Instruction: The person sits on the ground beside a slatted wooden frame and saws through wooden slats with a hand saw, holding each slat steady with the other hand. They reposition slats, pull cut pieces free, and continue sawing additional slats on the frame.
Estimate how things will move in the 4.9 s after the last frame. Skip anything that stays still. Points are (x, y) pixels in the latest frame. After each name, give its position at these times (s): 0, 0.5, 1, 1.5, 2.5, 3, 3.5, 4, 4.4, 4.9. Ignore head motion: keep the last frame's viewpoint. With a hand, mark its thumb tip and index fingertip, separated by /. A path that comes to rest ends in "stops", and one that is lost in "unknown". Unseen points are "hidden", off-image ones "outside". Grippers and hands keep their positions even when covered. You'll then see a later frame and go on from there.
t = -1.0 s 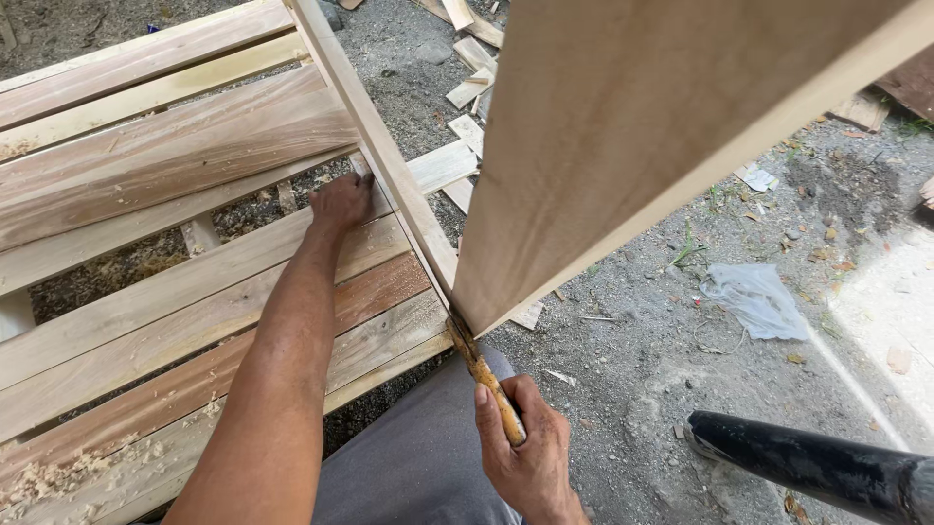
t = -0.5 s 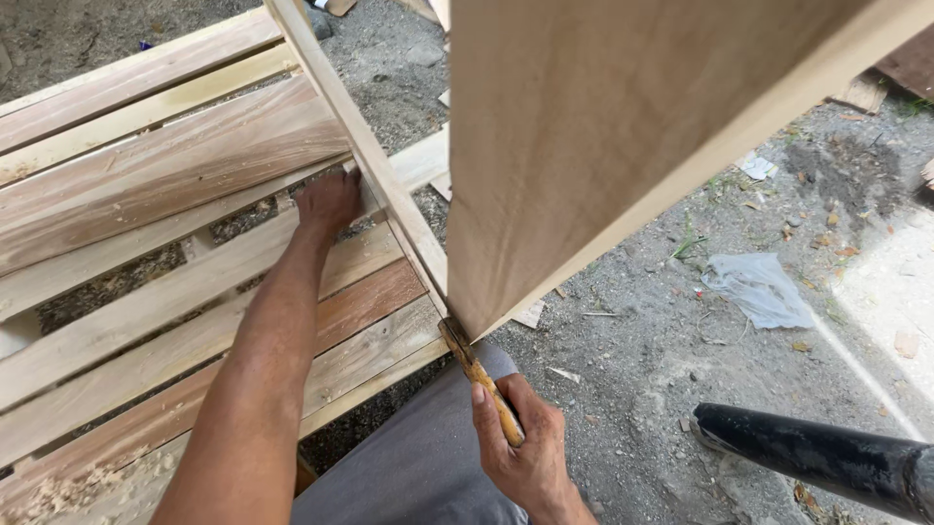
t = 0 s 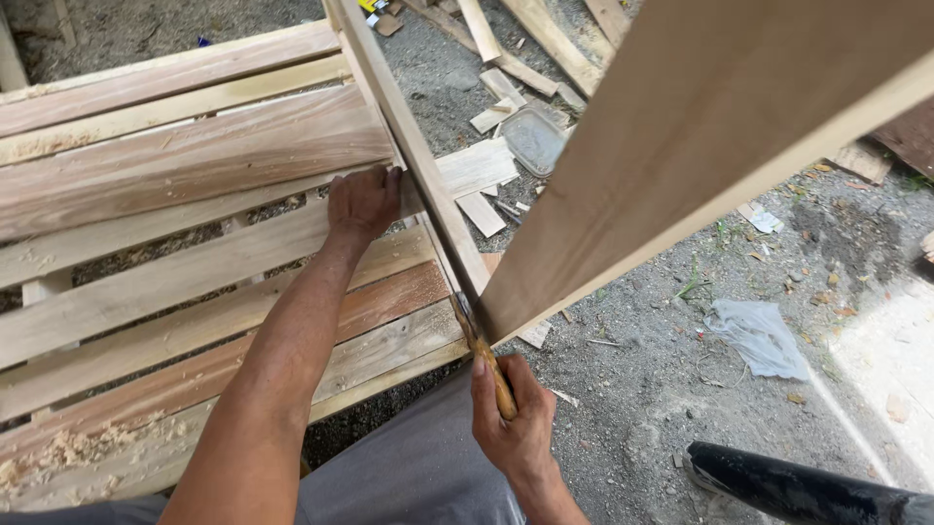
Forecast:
hand saw with wooden handle: (454, 292) (461, 292) (457, 301) (441, 287) (367, 303) (360, 264) (338, 213) (376, 311) (385, 329) (362, 269)
long pale wooden slat: (241, 255) (245, 296) (219, 324) (166, 323) (166, 299) (171, 294) (163, 298) (172, 296) (170, 298) (164, 289)
left hand: (399, 169)/(389, 190) (416, 205)/(400, 234) (427, 244)/(411, 268) (348, 231)/(337, 248) (352, 210)/(340, 237) (342, 197)/(339, 226) (343, 196)/(335, 235) (340, 203)/(334, 233) (340, 200)/(334, 226) (332, 195)/(326, 229)
right hand: (477, 361)/(477, 379) (484, 368)/(484, 383) (497, 381)/(495, 405) (469, 382)/(470, 396) (395, 390)/(410, 353) (391, 349)/(404, 314) (381, 320)/(396, 289) (405, 391)/(418, 356) (397, 364)/(411, 329) (392, 341)/(404, 311)

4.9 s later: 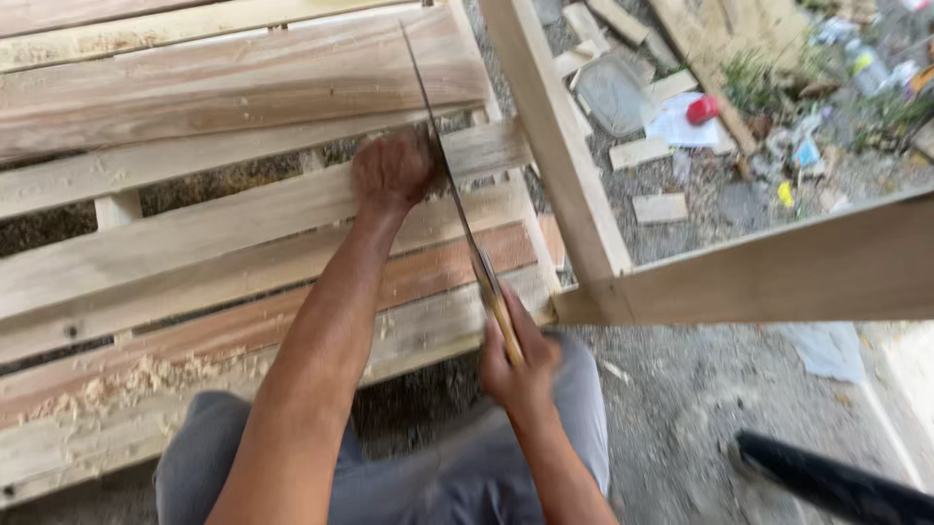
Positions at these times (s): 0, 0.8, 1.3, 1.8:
hand saw with wooden handle: (464, 222) (459, 199) (444, 155) (523, 250)
long pale wooden slat: (248, 219) (248, 232) (246, 219) (242, 259)
left hand: (425, 134)/(413, 171) (432, 140)/(418, 164) (421, 116)/(401, 155) (423, 171)/(407, 198)
right hand: (490, 303)/(504, 272) (492, 306)/(506, 277) (480, 280)/(496, 249) (544, 363)/(563, 334)

